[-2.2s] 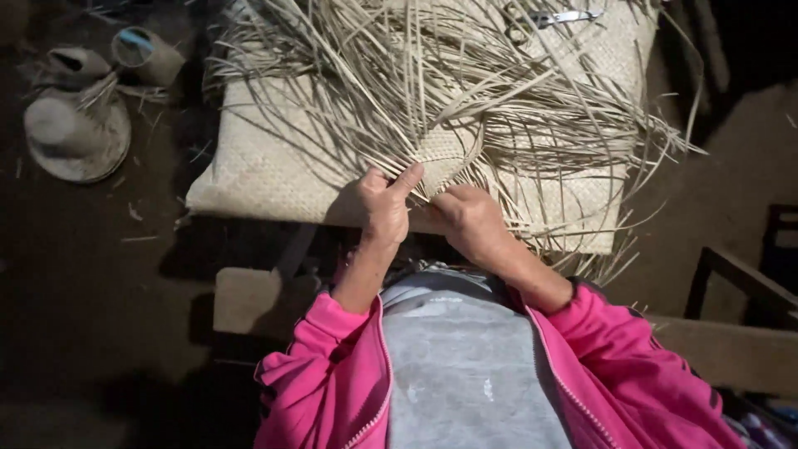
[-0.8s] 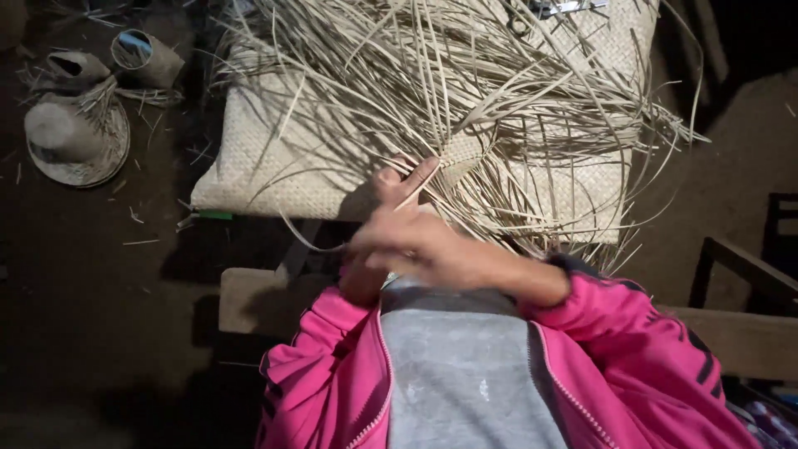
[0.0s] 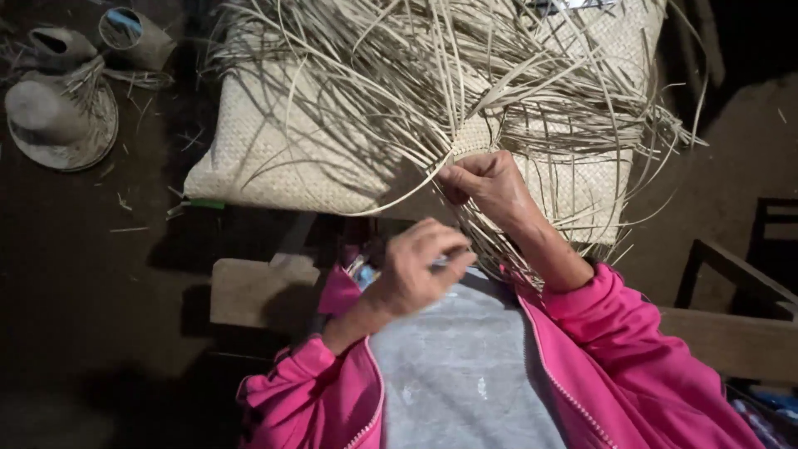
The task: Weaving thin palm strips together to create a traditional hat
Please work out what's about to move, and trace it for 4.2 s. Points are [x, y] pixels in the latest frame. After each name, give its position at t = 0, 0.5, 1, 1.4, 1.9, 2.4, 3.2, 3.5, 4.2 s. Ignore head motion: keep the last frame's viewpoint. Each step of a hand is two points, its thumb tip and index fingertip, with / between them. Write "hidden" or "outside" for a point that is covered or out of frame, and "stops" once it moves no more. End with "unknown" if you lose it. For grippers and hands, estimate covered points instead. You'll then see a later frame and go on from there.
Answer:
left hand: [463, 240]/[458, 244] [435, 170]/[413, 175] [427, 174]/[424, 172] [428, 175]/[429, 176] [424, 174]/[427, 180] [424, 167]/[420, 179] [430, 166]/[434, 170] [426, 166]/[423, 164] [417, 175]/[423, 168]
right hand: [436, 173]/[448, 197] [430, 174]/[443, 200] [430, 168]/[440, 189] [424, 188]/[439, 194] [459, 177]/[449, 156] [425, 163]/[423, 169] [434, 183]/[433, 183] [430, 170]/[428, 166] [423, 167]/[426, 162]

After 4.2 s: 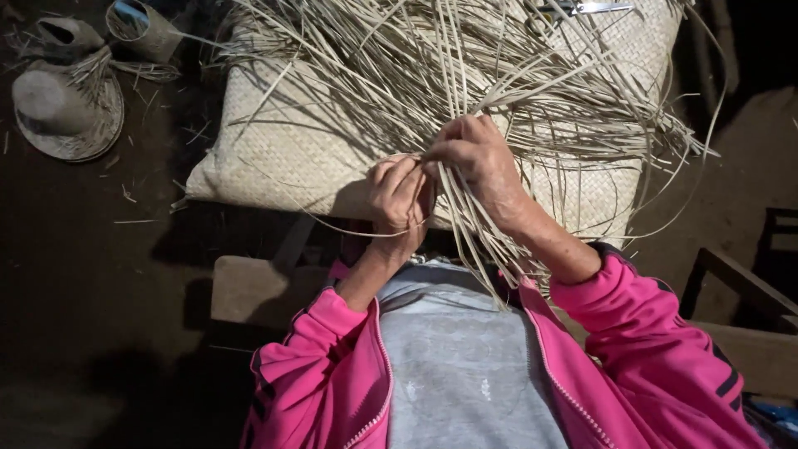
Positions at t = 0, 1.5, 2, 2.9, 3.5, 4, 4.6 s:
left hand: [421, 179]/[428, 171] [422, 166]/[431, 162] [441, 172]/[437, 175] [438, 171]/[442, 173] [448, 163]/[447, 168] [440, 172]/[442, 171] [434, 174]/[434, 170]
right hand: [428, 170]/[431, 164] [439, 177]/[440, 181] [436, 172]/[438, 171] [446, 178]/[439, 174] [444, 186]/[443, 187] [441, 171]/[441, 167] [445, 166]/[442, 160]

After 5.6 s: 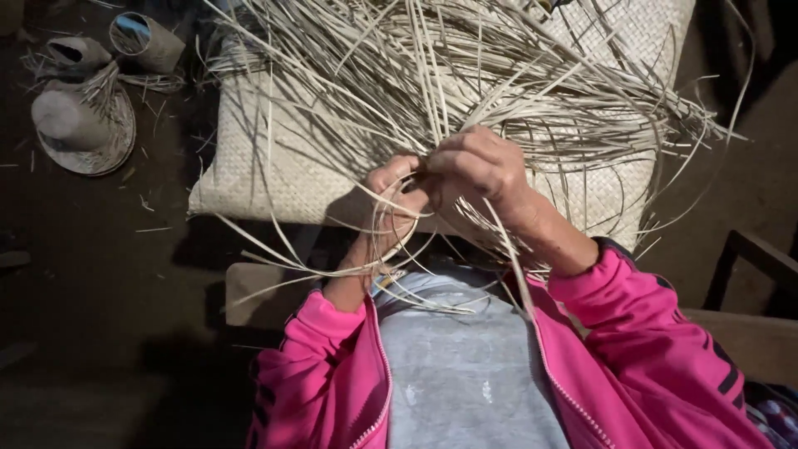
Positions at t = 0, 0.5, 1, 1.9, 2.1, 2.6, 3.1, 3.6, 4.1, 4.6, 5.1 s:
partly woven palm hat with loose strips: [466, 147] [462, 146] [462, 150] [460, 141] [460, 147] [468, 152] [462, 165] [465, 159] [466, 154] [465, 145] [468, 154]
left hand: [431, 184]/[434, 168] [432, 177]/[432, 174] [420, 153]/[420, 161] [408, 152]/[408, 166] [420, 154]/[412, 170] [442, 162]/[415, 182] [354, 105]/[354, 127] [410, 167]/[407, 182] [438, 165]/[430, 159] [426, 172]/[428, 182] [447, 164]/[438, 171]
right hand: [434, 160]/[432, 163] [421, 165]/[427, 161] [454, 209]/[459, 202] [467, 169]/[478, 162] [558, 127]/[583, 106] [511, 338]/[451, 274] [460, 221]/[474, 228] [452, 214]/[463, 223] [449, 208]/[459, 209] [438, 181]/[430, 170] [444, 189]/[459, 198]

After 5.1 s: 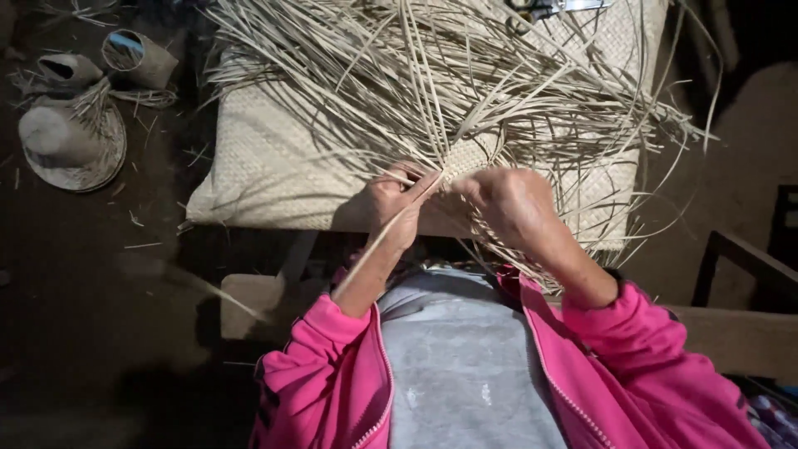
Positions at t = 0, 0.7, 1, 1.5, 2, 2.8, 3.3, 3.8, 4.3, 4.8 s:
partly woven palm hat with loose strips: [468, 157] [463, 158] [462, 157] [463, 155] [460, 153] [461, 145] stops
left hand: [447, 168]/[438, 175] [415, 181]/[393, 179] [419, 185]/[413, 189] [425, 189]/[427, 189] [417, 186]/[417, 189] [397, 170]/[405, 180] [419, 180]/[423, 187] [415, 208]/[412, 179] [417, 177]/[419, 173] [423, 181]/[428, 176]
right hand: [446, 190]/[460, 199] [430, 195]/[438, 213] [433, 191]/[439, 207] [424, 195]/[436, 206] [489, 185]/[470, 185] [413, 181]/[406, 180] [419, 199]/[418, 194] [417, 178]/[417, 176] [423, 204]/[428, 196] [422, 200]/[420, 185]

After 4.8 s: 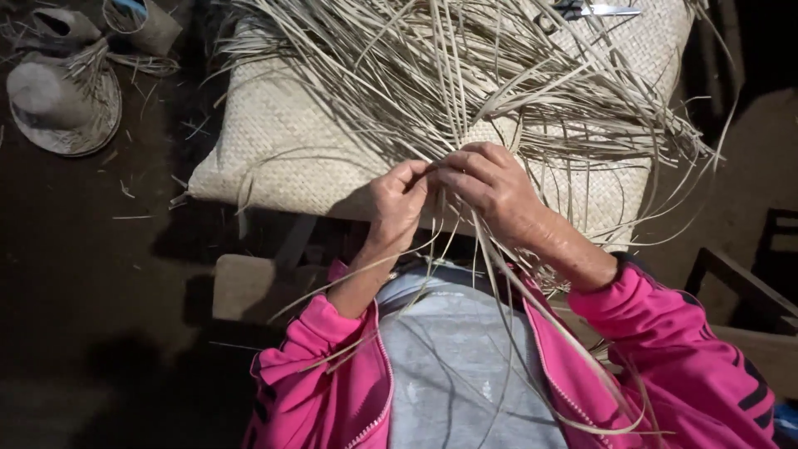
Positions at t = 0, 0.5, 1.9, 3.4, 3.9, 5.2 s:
left hand: [435, 175]/[441, 171] [439, 176]/[431, 188] [443, 172]/[442, 183] [445, 167]/[443, 173] [428, 168]/[433, 169] [445, 167]/[444, 160]
right hand: [440, 194]/[438, 178] [431, 174]/[432, 170] [436, 174]/[437, 172] [452, 191]/[452, 185] [442, 164]/[442, 160] [467, 169]/[462, 172]

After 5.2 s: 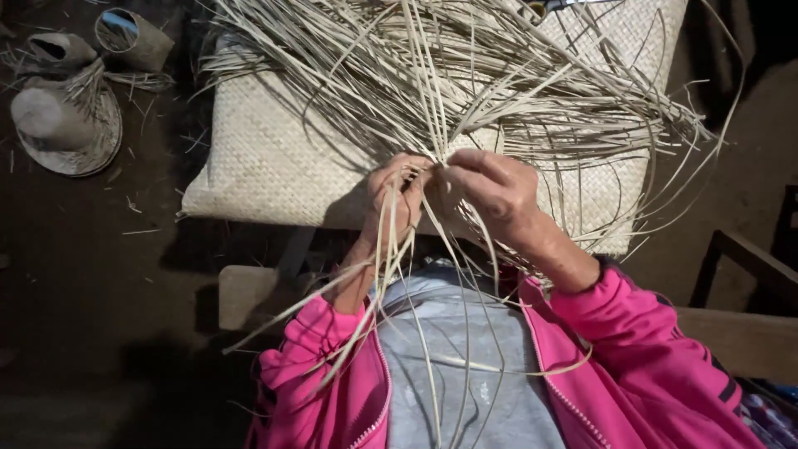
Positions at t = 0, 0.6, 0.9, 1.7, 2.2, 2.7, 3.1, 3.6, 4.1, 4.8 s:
partly woven palm hat with loose strips: [470, 147] [467, 150] [463, 151] [472, 153] [461, 154] [468, 160] [468, 159] [467, 167] [463, 165] [467, 160]
left hand: [432, 171]/[429, 164] [430, 174]/[426, 169] [431, 176]/[426, 172] [423, 175]/[431, 177] [422, 164]/[418, 178] [428, 171]/[421, 186] [437, 165]/[423, 183] [452, 192]/[432, 171] [312, 112]/[336, 130] [435, 178]/[425, 168]
right hand: [452, 173]/[447, 177] [455, 173]/[448, 169] [436, 165]/[436, 154] [390, 229]/[396, 204] [546, 139]/[581, 98] [747, 367]/[555, 396] [545, 367]/[474, 253] [441, 232]/[458, 231] [448, 221]/[452, 232] [446, 213]/[454, 210]

